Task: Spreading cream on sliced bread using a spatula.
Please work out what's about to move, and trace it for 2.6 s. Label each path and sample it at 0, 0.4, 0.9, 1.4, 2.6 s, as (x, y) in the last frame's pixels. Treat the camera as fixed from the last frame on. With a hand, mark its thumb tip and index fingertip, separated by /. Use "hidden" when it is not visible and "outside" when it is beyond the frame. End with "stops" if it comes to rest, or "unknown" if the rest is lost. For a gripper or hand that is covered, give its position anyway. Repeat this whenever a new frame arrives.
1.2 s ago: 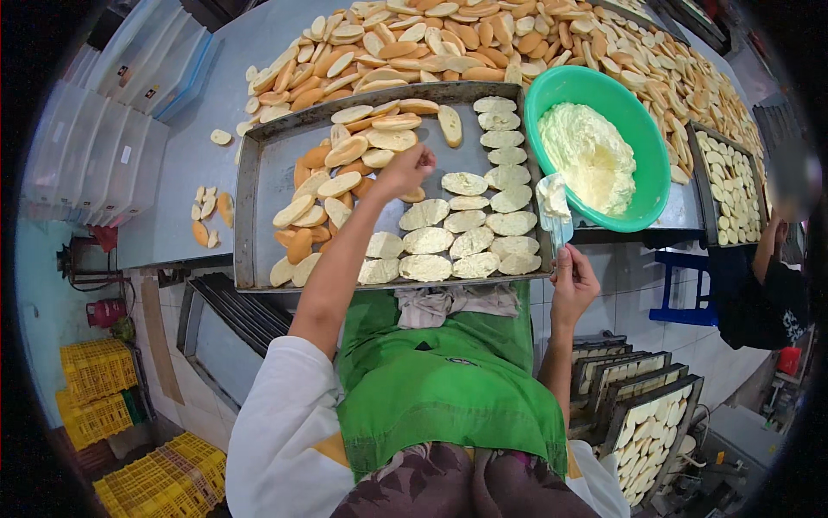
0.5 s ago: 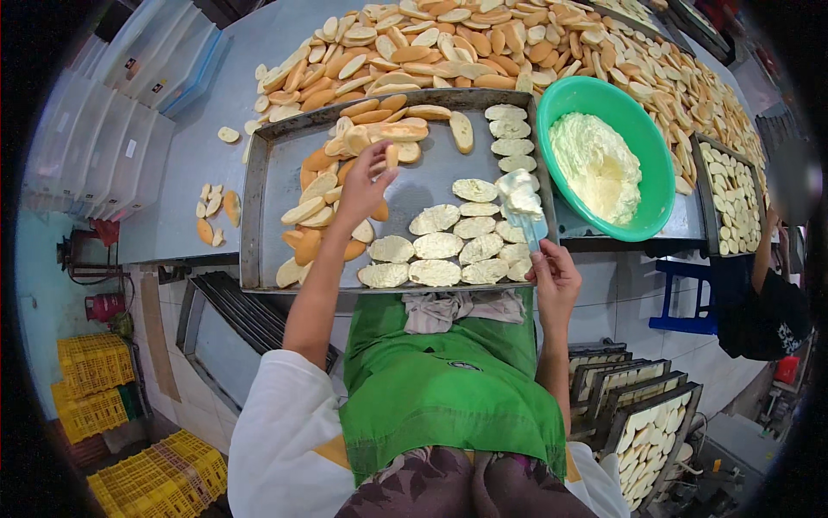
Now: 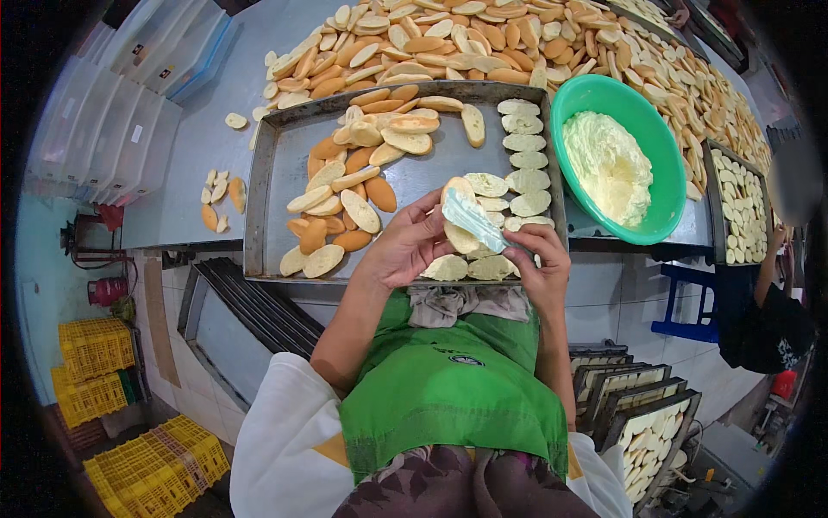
light blue plastic spatula: (481, 227) (481, 244) (501, 211) (564, 213) (625, 208)
oval bread slice: (459, 216) (430, 183) (463, 240) (475, 154) (493, 162)
oval bread slice: (474, 124) (474, 124) (474, 124) (474, 124) (439, 153)
left hand: (441, 209)/(458, 190) (423, 192)/(423, 156) (450, 228)/(467, 203) (474, 151)/(479, 139) (426, 145)/(437, 138)
right hand: (509, 249)/(511, 233) (525, 261)/(523, 243) (533, 238)/(538, 225) (577, 253)/(586, 238) (655, 213)/(656, 207)

